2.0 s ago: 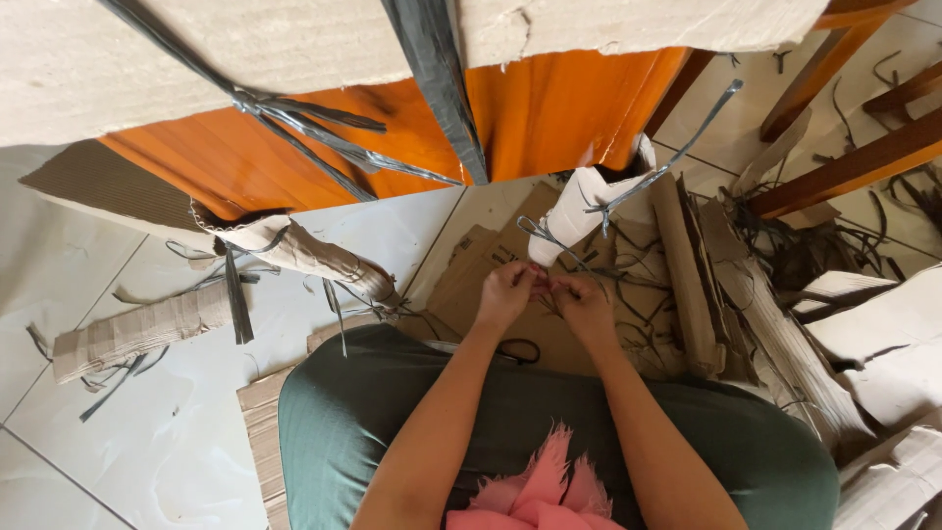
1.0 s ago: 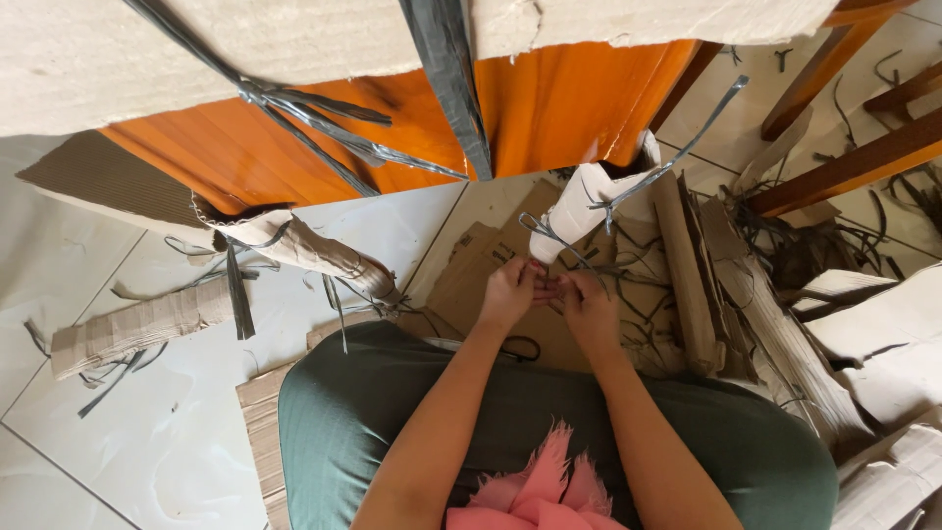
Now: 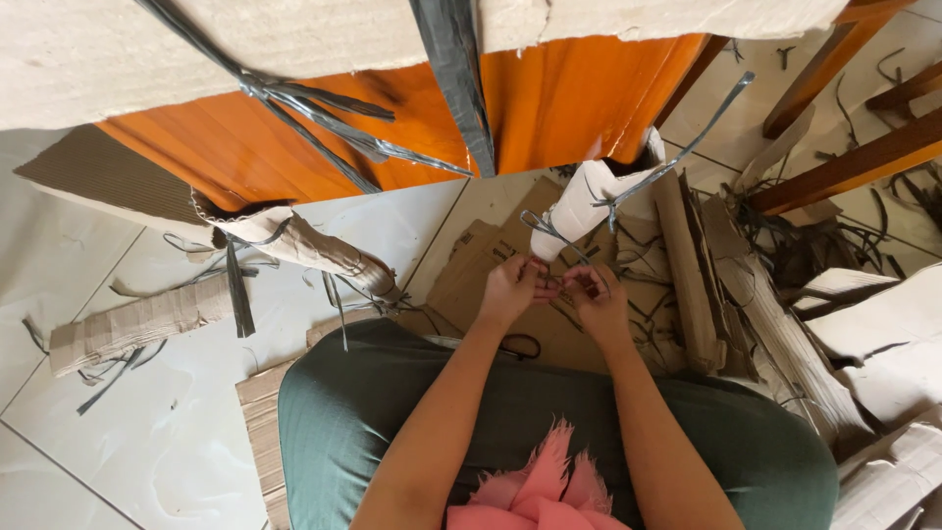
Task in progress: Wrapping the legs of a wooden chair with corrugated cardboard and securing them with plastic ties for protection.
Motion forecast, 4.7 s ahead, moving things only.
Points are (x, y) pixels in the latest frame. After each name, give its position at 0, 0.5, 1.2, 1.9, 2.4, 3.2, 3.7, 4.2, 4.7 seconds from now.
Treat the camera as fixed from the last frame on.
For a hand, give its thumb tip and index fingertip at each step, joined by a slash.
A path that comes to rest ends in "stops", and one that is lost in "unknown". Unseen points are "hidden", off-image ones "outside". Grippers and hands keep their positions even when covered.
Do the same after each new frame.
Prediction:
orange wooden furniture piece with cardboard-covered top: (427, 91) (427, 91) (427, 91) (427, 91) (427, 91) (427, 91) (427, 91) (427, 91) (448, 26)
short dark plastic tie: (556, 284) (555, 283) (546, 275) (548, 272) (542, 270) (546, 275) (546, 274) hidden hidden
left hand: (539, 266)/(547, 275) (537, 264)/(540, 269) (538, 267)/(538, 269) (541, 276)/(539, 277) (536, 275)/(529, 267) (521, 264)/(518, 261) (522, 274)/(508, 260) (447, 307)/(465, 304) (375, 258)/(336, 239)
right hand: (569, 279)/(566, 275) (563, 279)/(566, 279) (550, 281)/(550, 276) (550, 278)/(551, 271) (547, 272)/(545, 270) (561, 278)/(561, 277) (567, 281)/(567, 269) (547, 226)/(576, 195) (554, 204)/(575, 196)

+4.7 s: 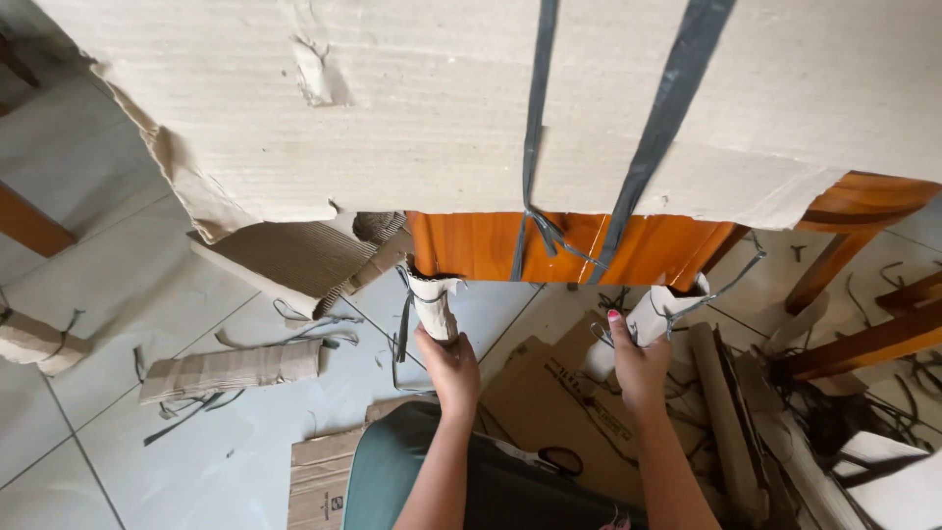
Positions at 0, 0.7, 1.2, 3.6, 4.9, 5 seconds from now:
orange wooden furniture piece with cardboard-covered top: (552, 191) (552, 174) (547, 101) (470, 165) (544, 188) (513, 195)
left hand: (458, 336)/(434, 316) (434, 310)/(425, 289) (416, 273)/(397, 243) (439, 339)/(416, 337) (459, 334)/(418, 323) (473, 356)/(411, 343)
right hand: (608, 316)/(623, 315) (587, 317)/(608, 315) (564, 294)/(592, 283) (555, 234)/(558, 239) (600, 357)/(631, 332) (602, 413)/(619, 383)

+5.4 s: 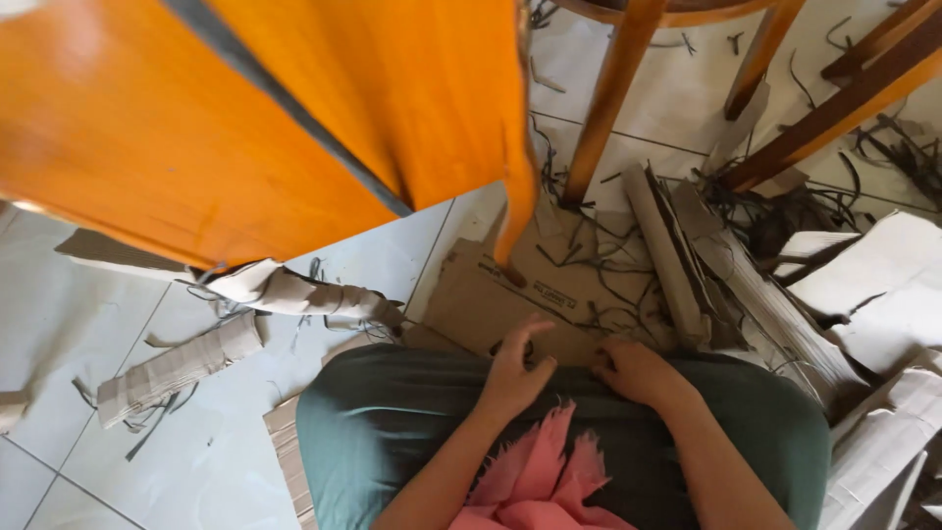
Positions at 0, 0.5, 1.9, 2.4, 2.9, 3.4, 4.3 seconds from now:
long corrugated cardboard strip: (751, 287) (751, 287) (728, 232) (639, 128) (583, 226) (610, 276) (549, 255)
long gray-black plastic tie: hidden hidden hidden (587, 236) (494, 291) (526, 287) (604, 275)
left hand: (551, 356)/(549, 320) (576, 366)/(578, 351) (743, 304)/(721, 270) (677, 260)/(648, 216) (538, 310)/(549, 283) (522, 316)/(536, 290) (540, 329)/(517, 248)
right hand: (595, 367)/(595, 351) (587, 339)/(593, 341) (772, 315)/(770, 316) (709, 269)/(713, 252) (599, 304)/(609, 290) (718, 238)/(693, 243) (570, 254)/(572, 260)

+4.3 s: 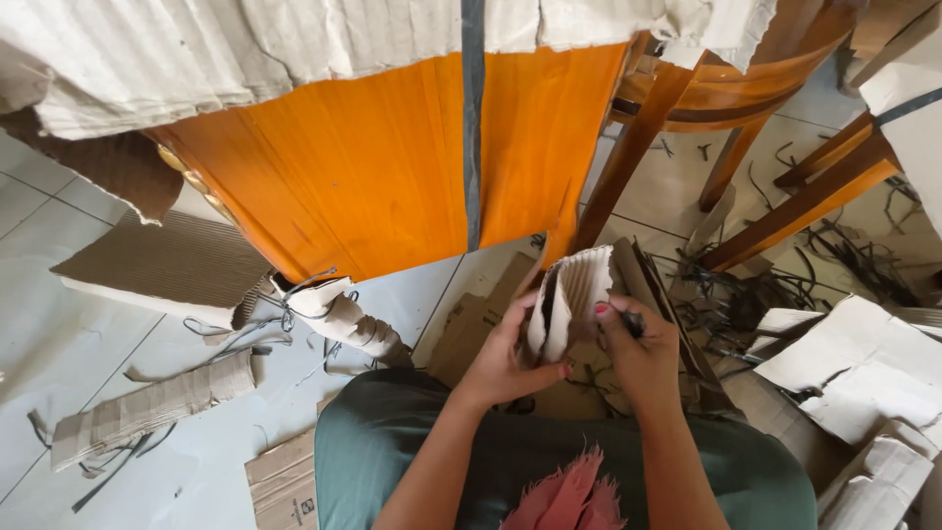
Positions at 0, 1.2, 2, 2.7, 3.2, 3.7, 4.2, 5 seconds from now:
long corrugated cardboard strip: (577, 302) (573, 338) (559, 259) (560, 265) (562, 265) (564, 256) (564, 255) (562, 243)
brown folded cardboard strip: (545, 317) (452, 312) stops
long gray-black plastic tie: (630, 321) hidden (590, 304) (570, 301) (628, 286) (585, 278) (551, 270) (581, 285)
left hand: (572, 367)/(553, 291) (556, 343)/(524, 303) (535, 261)/(539, 243) (526, 259)/(543, 247) (528, 266)/(545, 256) (532, 255)/(545, 244) (524, 226)/(529, 241) (561, 259)/(587, 254)
right hand: (600, 300)/(601, 307) (557, 306)/(545, 309) (567, 299)/(595, 284) (543, 295)/(558, 286) (601, 271)/(594, 263) (543, 265)/(553, 250) (536, 246)/(558, 245) (575, 283)/(562, 246)

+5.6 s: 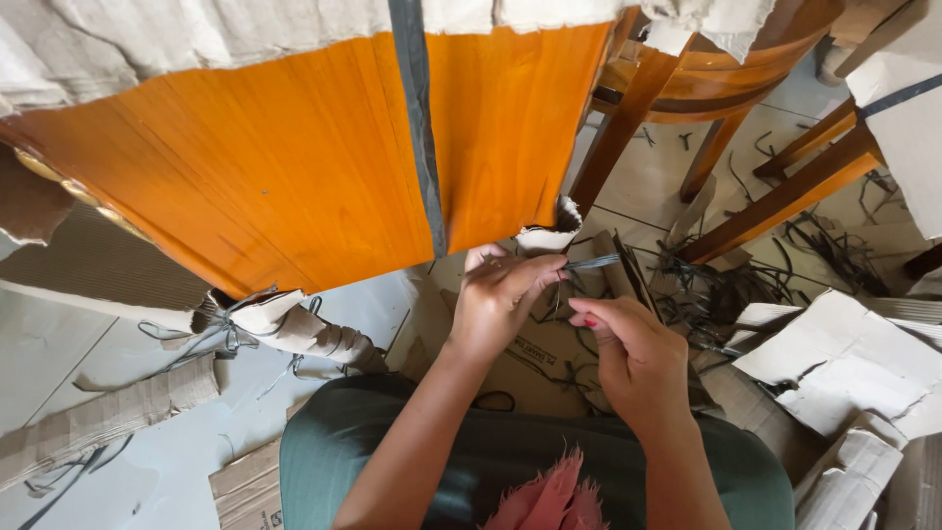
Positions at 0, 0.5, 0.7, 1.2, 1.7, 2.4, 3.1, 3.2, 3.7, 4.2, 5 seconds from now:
long gray-black plastic tie: (580, 266) (571, 285) (570, 276) (581, 327) (591, 291) (585, 279) (575, 265) (571, 262) (540, 257) (534, 257) (522, 261)
left hand: (557, 271)/(564, 257) (551, 262)/(557, 253) (554, 254)/(558, 246) (580, 304)/(593, 306) (547, 263)/(574, 265) (563, 265)/(578, 266) (567, 258)/(564, 259) (562, 254)/(562, 250) (530, 275)/(536, 265) (526, 274)/(528, 265) (501, 266)/(507, 263)
right hand: (594, 309)/(572, 298) (583, 323)/(577, 309) (560, 297)/(572, 289) (560, 270)/(545, 279) (618, 250)/(583, 282) (576, 306)/(563, 324) (573, 271)/(562, 268) (570, 267)/(558, 264) (560, 271)/(553, 273) (549, 271)/(544, 270) (543, 267)/(540, 263)

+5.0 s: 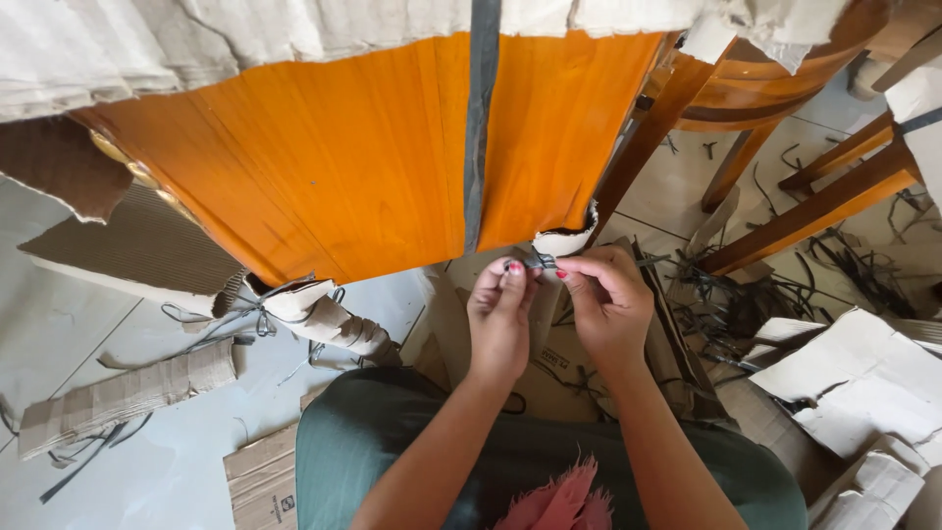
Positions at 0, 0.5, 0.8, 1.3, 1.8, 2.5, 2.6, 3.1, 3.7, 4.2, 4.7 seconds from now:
long gray-black plastic tie: (540, 261) (546, 271) (551, 262) (545, 284) (580, 258) (598, 265) (602, 256) (573, 264) (576, 273) stops
left hand: (518, 265)/(524, 262) (482, 281)/(491, 282) (479, 279)/(484, 286) (549, 282)/(546, 264) (564, 264)/(574, 272) (582, 274)/(580, 271) (580, 273)/(575, 271) (570, 269)/(564, 272) stops
right hand: (562, 267)/(559, 263) (565, 264)/(569, 263) (590, 242)/(593, 247) (587, 245)/(591, 244) (585, 250)/(591, 254) (616, 293)/(656, 242) (625, 292)/(684, 236) (576, 283)/(588, 274) (569, 279)/(580, 271) (574, 292)/(581, 286) (575, 281)/(574, 276)

